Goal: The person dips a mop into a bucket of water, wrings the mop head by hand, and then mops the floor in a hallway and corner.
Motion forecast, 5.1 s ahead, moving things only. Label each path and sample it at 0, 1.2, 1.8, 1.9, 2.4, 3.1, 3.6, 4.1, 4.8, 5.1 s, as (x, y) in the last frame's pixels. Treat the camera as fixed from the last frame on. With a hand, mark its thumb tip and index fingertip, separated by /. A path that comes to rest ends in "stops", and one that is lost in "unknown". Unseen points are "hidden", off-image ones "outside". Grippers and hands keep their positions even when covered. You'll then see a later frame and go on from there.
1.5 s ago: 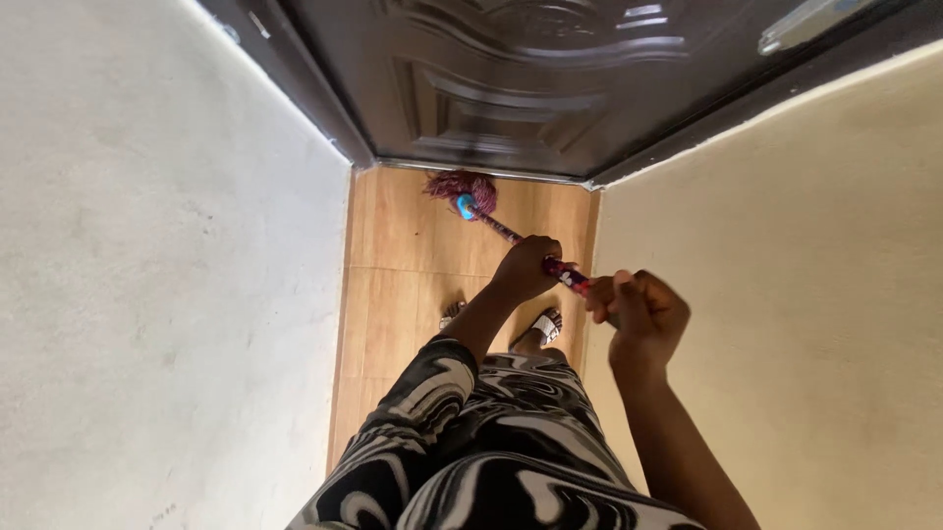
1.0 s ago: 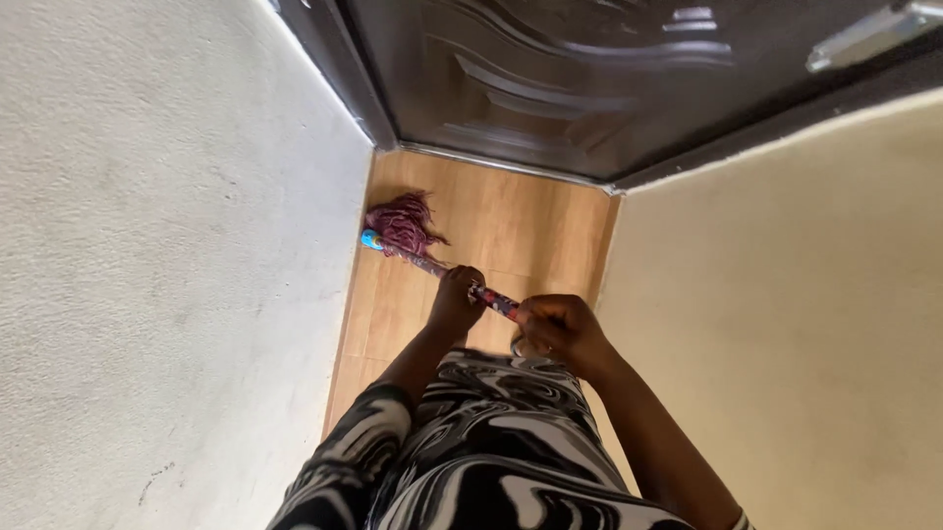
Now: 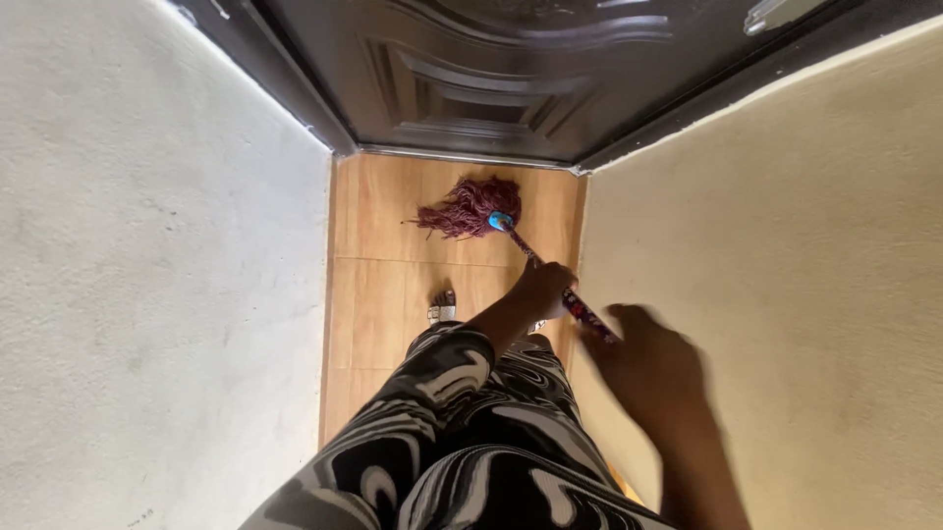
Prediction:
maroon string mop with patterned handle: (520, 243) (413, 222) (362, 277) (372, 277) (543, 232) (470, 224) (454, 222) (580, 214) (444, 249) (567, 224)
left hand: (568, 302)/(568, 295) (457, 257)/(451, 258) (413, 314)/(399, 308) (426, 305)/(419, 296) (575, 282)/(583, 275) (515, 274)/(514, 268) (520, 285)/(528, 265) (599, 289)/(590, 271) (493, 298)/(495, 295) (598, 277)/(601, 263)
right hand: (586, 335)/(606, 322) (456, 354)/(468, 334) (432, 397)/(434, 377) (461, 379)/(471, 356) (631, 353)/(630, 341) (545, 343)/(546, 299) (576, 341)/(559, 314) (618, 319)/(617, 296) (566, 341)/(555, 334) (662, 328)/(665, 328)

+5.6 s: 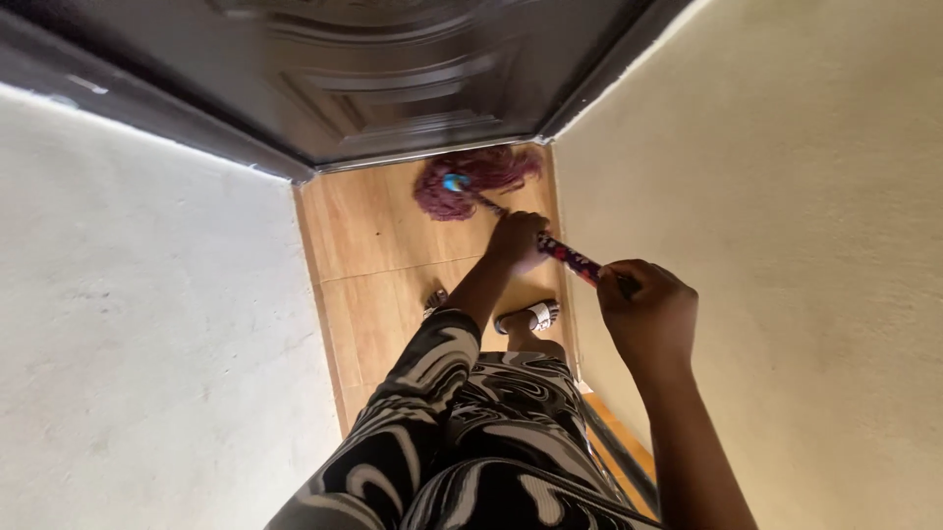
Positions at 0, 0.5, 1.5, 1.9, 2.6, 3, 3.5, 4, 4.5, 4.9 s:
maroon string mop with patterned handle: (491, 205) (347, 225) (265, 288) (340, 228) (459, 263) (387, 283) (380, 299) (485, 250) (578, 224) (623, 208)
left hand: (549, 249)/(545, 236) (415, 254)/(396, 249) (339, 253)/(329, 255) (412, 254)/(416, 236) (528, 308)/(523, 293) (454, 310)/(445, 303) (447, 354)/(445, 330) (536, 308)/(528, 298) (600, 323)/(609, 288) (638, 258)/(635, 233)
right hand: (607, 273)/(610, 270) (421, 299)/(422, 290) (281, 296)/(302, 302) (350, 285)/(371, 305) (562, 305)/(549, 346) (537, 308)/(521, 314) (481, 376)/(473, 363) (556, 349)/(550, 324) (610, 334)/(603, 319) (649, 288)/(644, 272)

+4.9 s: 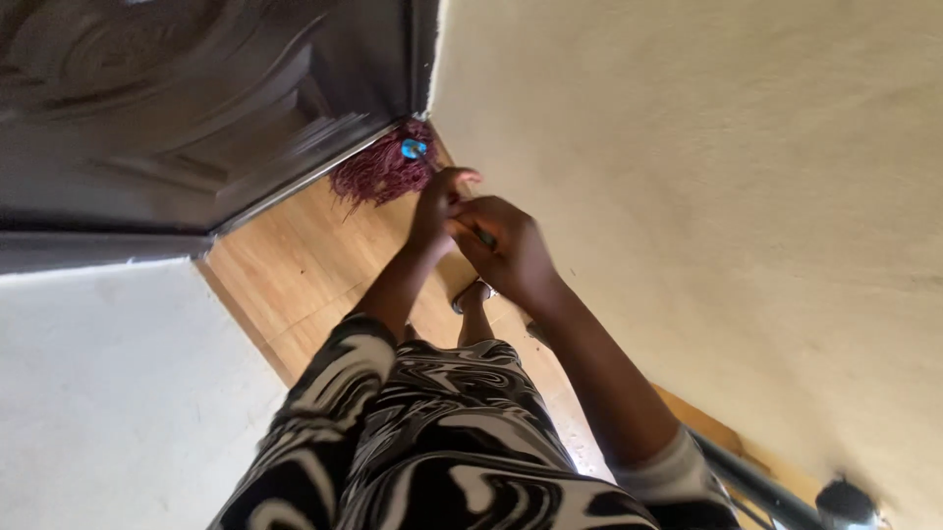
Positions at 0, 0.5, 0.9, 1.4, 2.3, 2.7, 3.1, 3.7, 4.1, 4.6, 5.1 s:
maroon string mop with patterned handle: (430, 165) (439, 196) (472, 233) (508, 248) (527, 255) (479, 229) (515, 231) (506, 238) (373, 320) (440, 271) (455, 241)
left hand: (486, 203)/(474, 180) (468, 234)/(461, 225) (488, 265)/(483, 259) (523, 277)/(524, 282) (581, 342)/(582, 339) (522, 324)/(526, 313) (575, 319)/(588, 291) (576, 258)/(557, 259) (459, 341)/(445, 341) (523, 282)/(520, 270) (527, 240)/(519, 236)
right hand: (461, 233)/(452, 221) (444, 266)/(458, 272) (476, 311)/(486, 309) (540, 361)/(550, 349) (602, 383)/(594, 376) (542, 351)/(534, 333) (606, 353)/(597, 353) (630, 279)/(629, 279) (509, 357)/(499, 341) (598, 324)/(587, 298) (592, 264)/(588, 239)

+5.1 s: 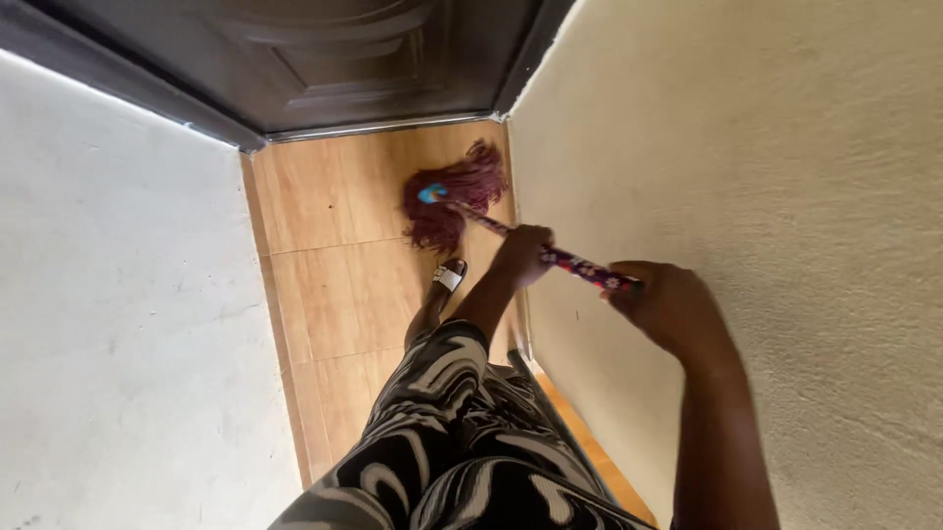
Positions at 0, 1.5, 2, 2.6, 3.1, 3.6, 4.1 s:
maroon string mop with patterned handle: (486, 222) (526, 179) (517, 226) (412, 200) (309, 192) (242, 205) (277, 271)
left hand: (551, 257)/(547, 249) (556, 255)/(558, 256) (550, 296)/(552, 293) (485, 241)/(485, 235) (381, 232)/(377, 224) (338, 229)/(321, 230) (376, 262)/(367, 260)
right hand: (607, 294)/(612, 272) (582, 306)/(588, 297) (582, 334)/(587, 291) (510, 278)/(516, 260) (387, 263)/(375, 233) (331, 251)/(331, 241) (394, 274)/(388, 262)

